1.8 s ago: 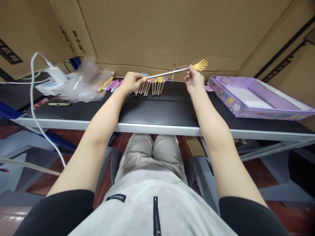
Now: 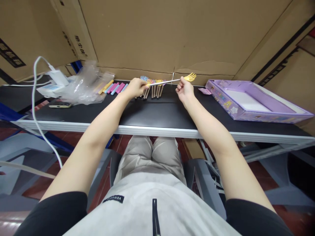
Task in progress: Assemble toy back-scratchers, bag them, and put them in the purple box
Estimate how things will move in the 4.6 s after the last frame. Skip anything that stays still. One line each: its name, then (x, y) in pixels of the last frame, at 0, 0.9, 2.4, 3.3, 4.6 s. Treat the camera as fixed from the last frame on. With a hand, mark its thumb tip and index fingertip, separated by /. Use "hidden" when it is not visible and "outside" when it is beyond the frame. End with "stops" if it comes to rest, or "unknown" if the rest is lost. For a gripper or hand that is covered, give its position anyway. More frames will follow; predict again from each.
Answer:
yellow telescopic back-scratcher: (166, 82) (166, 76) (164, 80) (168, 76) (168, 89)
left hand: (148, 88)/(144, 92) (133, 80)/(133, 83) (135, 82)/(135, 85) (132, 78)/(133, 80) (161, 97)/(156, 100)
right hand: (180, 66)/(183, 81) (195, 65)/(201, 77) (191, 68)/(194, 80) (199, 67)/(204, 77) (177, 72)/(183, 80)

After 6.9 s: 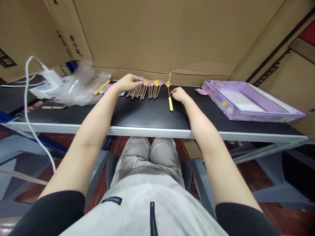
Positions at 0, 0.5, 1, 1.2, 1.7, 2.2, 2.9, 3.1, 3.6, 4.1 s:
clear plastic sleeve bag: hidden hidden hidden hidden hidden hidden (98, 84) (99, 84) (101, 80) (104, 86)
left hand: (142, 85)/(144, 87) (137, 88)/(138, 92) (137, 91)/(139, 93) (137, 91)/(139, 93) (137, 90)/(139, 93) (125, 84)/(110, 83) (105, 92)/(90, 83) (105, 89)/(90, 81) (110, 82)/(95, 80) (114, 88)/(101, 83)
right hand: (174, 95)/(168, 94) (169, 97)/(169, 98) (171, 97)/(171, 97) (171, 100)/(173, 102) (173, 99)/(172, 97) (173, 99)/(172, 96) (174, 98)/(174, 97) stops

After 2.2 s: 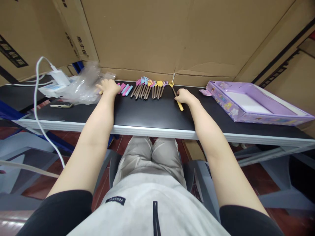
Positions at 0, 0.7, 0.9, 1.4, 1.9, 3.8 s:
clear plastic sleeve bag: hidden (103, 84) (103, 84) (106, 80) (108, 86) (128, 73)
left hand: (130, 84)/(115, 83) (109, 92)/(96, 83) (110, 89)/(96, 81) (114, 82)/(100, 80) (119, 88)/(106, 83) (127, 75)/(126, 75)

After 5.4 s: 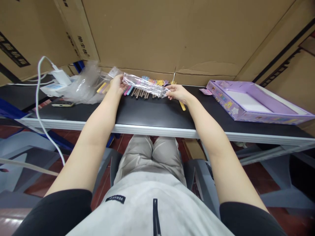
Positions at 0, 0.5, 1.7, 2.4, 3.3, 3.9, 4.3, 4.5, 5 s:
clear plastic sleeve bag: (139, 83) (139, 84) (141, 83) (141, 84) (136, 89) stops
left hand: (123, 75)/(122, 74) (121, 78)/(119, 75) (124, 80)/(121, 77) (125, 80)/(119, 76) (155, 96)/(156, 86) (151, 93)/(156, 91) (155, 94)/(160, 93) stops
right hand: (166, 96)/(164, 89) (166, 96)/(164, 90) (169, 94)/(170, 91) (169, 94)/(171, 90) (163, 96)/(161, 91) (159, 96)/(162, 87) (156, 96)/(160, 88) (157, 97)/(159, 87) (157, 95)/(155, 91)

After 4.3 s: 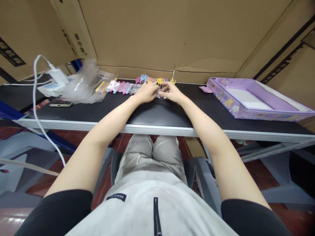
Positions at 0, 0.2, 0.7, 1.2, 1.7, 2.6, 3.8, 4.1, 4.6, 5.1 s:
right hand: (156, 95)/(159, 86) (156, 95)/(158, 85) (157, 93)/(154, 90) (161, 87)/(157, 90) (160, 88)/(158, 89) (163, 95)/(163, 89) (167, 94)/(164, 94) (168, 93)/(165, 94) (161, 96)/(157, 93) (157, 96)/(154, 93)

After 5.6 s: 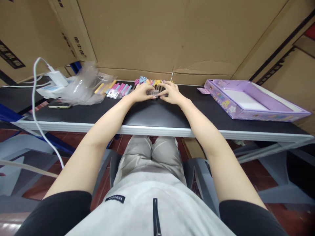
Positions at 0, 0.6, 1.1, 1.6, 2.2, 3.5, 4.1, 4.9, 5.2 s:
yellow telescopic back-scratcher: hidden (176, 95) (183, 95) (188, 86) (184, 84) (180, 88) (180, 89) (176, 89) (175, 89)
clear plastic sleeve bag: (134, 93) (134, 93) (134, 93) (133, 93) (122, 91) stops
left hand: (154, 98)/(155, 92) (152, 97)/(152, 92) (152, 97)/(151, 91) (151, 97)/(151, 91) (148, 95)/(146, 88) (150, 97)/(149, 89) (150, 97)/(149, 90) (150, 97)/(150, 91) (151, 97)/(150, 92)
right hand: (158, 100)/(154, 94) (173, 98)/(175, 95) (184, 99)/(186, 94) (187, 88)/(188, 87) (180, 82)/(187, 85) (177, 87)/(183, 89) (178, 88)/(183, 90) (175, 88)/(179, 90) (174, 89)/(178, 90)

